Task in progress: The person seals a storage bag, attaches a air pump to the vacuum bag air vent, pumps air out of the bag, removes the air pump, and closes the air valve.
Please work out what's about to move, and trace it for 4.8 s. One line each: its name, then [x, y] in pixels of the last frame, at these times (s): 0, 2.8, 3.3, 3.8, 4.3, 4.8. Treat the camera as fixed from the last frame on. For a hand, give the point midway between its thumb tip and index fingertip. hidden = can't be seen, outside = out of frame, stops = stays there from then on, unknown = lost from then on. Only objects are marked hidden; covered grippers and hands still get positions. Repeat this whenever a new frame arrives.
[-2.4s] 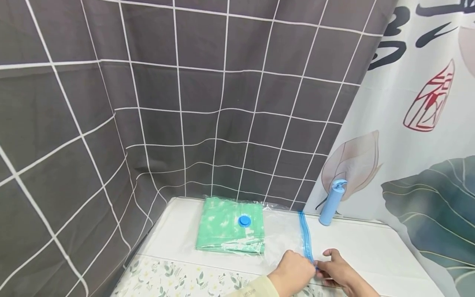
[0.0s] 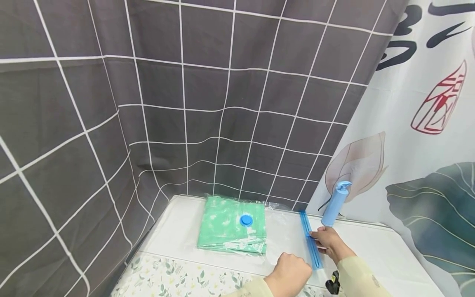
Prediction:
small blue zipper slider: [310, 235] [302, 207] [303, 211] [305, 215] stops
right hand: [318, 236] [308, 207] [300, 212] [262, 218] [246, 220] [247, 222]

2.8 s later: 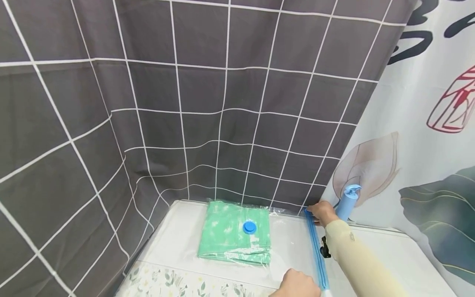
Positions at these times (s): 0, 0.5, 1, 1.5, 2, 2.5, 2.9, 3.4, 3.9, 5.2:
right hand: [315, 212] [306, 218] [266, 224] [248, 227] [250, 229] [254, 229] [253, 229] [248, 227] [251, 230] [249, 232]

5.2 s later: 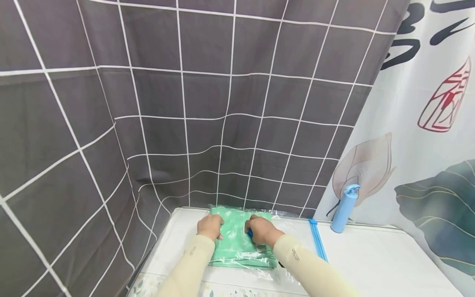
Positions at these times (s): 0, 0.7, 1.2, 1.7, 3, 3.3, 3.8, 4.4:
round blue valve cap: [251, 233] [251, 231] [252, 230] [251, 228] [330, 237] [345, 250] [344, 255] [336, 252]
right hand: [253, 235] [254, 234] [254, 230] [251, 230] [330, 241] [348, 254] [350, 260] [341, 257]

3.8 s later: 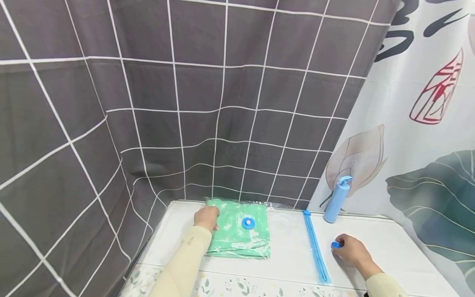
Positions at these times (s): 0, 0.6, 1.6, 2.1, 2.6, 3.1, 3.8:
light blue hand air pump: [337, 200] [337, 200] [338, 201] [338, 200] [336, 195] [275, 193] [254, 201]
right hand: [342, 250] [333, 247] [351, 200] [346, 203] [341, 200] [277, 200] [257, 205]

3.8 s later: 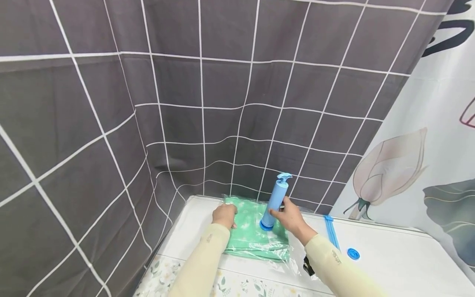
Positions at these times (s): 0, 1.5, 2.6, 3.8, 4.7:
right hand: [277, 206] [276, 195] [277, 200] stops

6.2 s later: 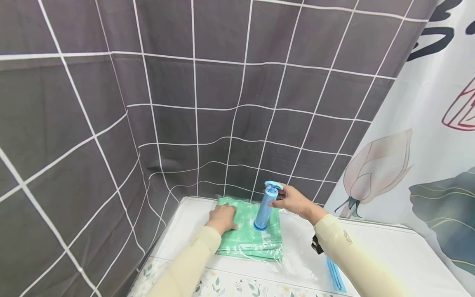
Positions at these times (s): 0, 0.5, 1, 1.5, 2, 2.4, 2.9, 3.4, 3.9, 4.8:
left hand: [242, 220] [271, 212] [270, 211] [274, 207] [275, 205] [272, 205] [231, 229] [241, 225] [277, 203] [275, 205]
right hand: [271, 196] [269, 200] [271, 200] [270, 198] [273, 198] [270, 197] [270, 198] [271, 198] [271, 193] [281, 165]

